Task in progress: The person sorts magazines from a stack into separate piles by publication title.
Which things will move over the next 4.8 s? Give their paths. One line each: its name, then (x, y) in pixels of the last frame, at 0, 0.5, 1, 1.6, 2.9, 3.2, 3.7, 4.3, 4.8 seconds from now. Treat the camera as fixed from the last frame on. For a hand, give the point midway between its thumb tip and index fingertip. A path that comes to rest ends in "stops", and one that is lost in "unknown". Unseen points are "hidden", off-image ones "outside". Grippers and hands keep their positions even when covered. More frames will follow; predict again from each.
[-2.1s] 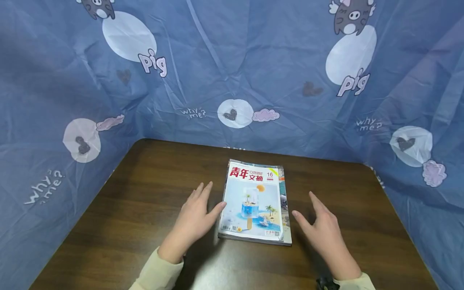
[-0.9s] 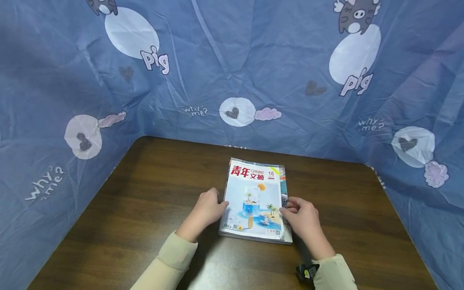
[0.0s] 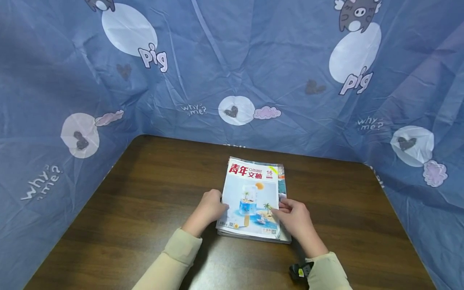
white and light-blue magazine with red title: (249, 197) (249, 198) (249, 198) (247, 189) (199, 173) (190, 171) (183, 170) (179, 171) (178, 172)
left hand: (223, 202) (223, 200) (224, 199) (221, 194) (175, 178) (168, 177) (161, 177) (155, 177) (155, 179)
right hand: (273, 201) (272, 201) (271, 202) (268, 201) (219, 185) (211, 182) (201, 181) (198, 183) (197, 186)

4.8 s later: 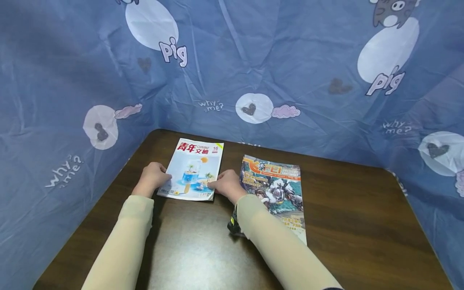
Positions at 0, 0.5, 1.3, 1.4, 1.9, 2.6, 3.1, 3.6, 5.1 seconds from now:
left hand: (169, 174) (171, 172) (219, 172) (221, 174) (229, 183) (233, 185) (235, 184) (239, 186) (244, 185)
right hand: (211, 183) (217, 176) (262, 176) (270, 178) (299, 191) (304, 197) (301, 196) stops

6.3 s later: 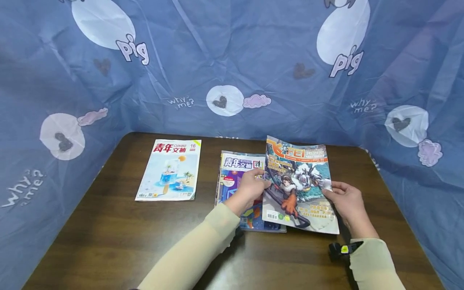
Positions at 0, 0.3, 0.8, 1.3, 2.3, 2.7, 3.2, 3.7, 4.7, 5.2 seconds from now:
magazine with orange title and fantasy cover: (299, 184) (312, 182) (326, 182) (332, 177) (327, 178) stops
left hand: (265, 176) (277, 173) (293, 173) (296, 176) (291, 179) (292, 179) (294, 180) (294, 176) (242, 167) (221, 172)
right hand: (318, 184) (332, 182) (346, 179) (350, 172) (344, 175) (344, 176) (344, 174) (338, 164) (303, 170) (291, 178)

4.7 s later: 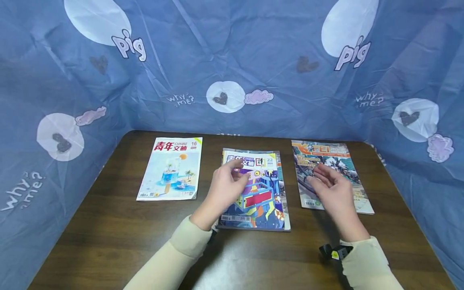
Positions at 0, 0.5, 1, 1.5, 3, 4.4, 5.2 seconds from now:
left hand: (244, 166) (223, 171) (219, 177) (218, 170) (222, 153) (227, 161) (224, 162)
right hand: (307, 168) (295, 176) (288, 181) (282, 190) (278, 201) (277, 201) (272, 207)

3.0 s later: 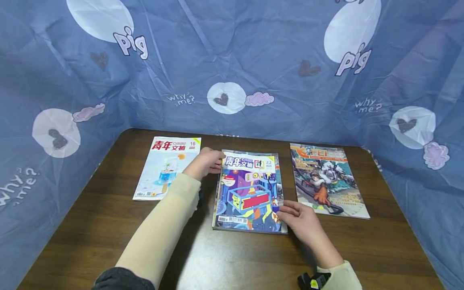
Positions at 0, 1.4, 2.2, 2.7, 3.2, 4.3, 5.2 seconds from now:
purple cartoon-cover magazine: (249, 190) (248, 189) (246, 191) (234, 196) (225, 203) (187, 234) (169, 252)
left hand: (221, 154) (226, 162) (223, 162) (212, 166) (202, 170) (170, 197) (156, 212)
right hand: (276, 203) (275, 204) (270, 209) (257, 218) (249, 226) (212, 257) (190, 280)

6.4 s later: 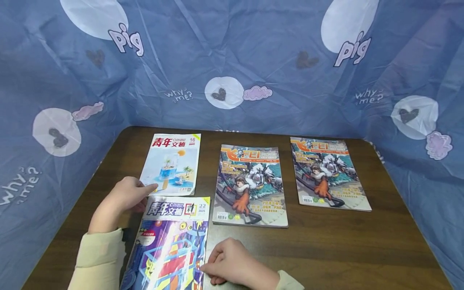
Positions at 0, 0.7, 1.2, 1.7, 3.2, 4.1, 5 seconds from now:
left hand: (154, 190) (192, 172) (211, 167) (217, 165) (214, 173) (215, 171) (218, 176)
right hand: (204, 262) (231, 212) (257, 190) (275, 177) (283, 178) (278, 176) (277, 179)

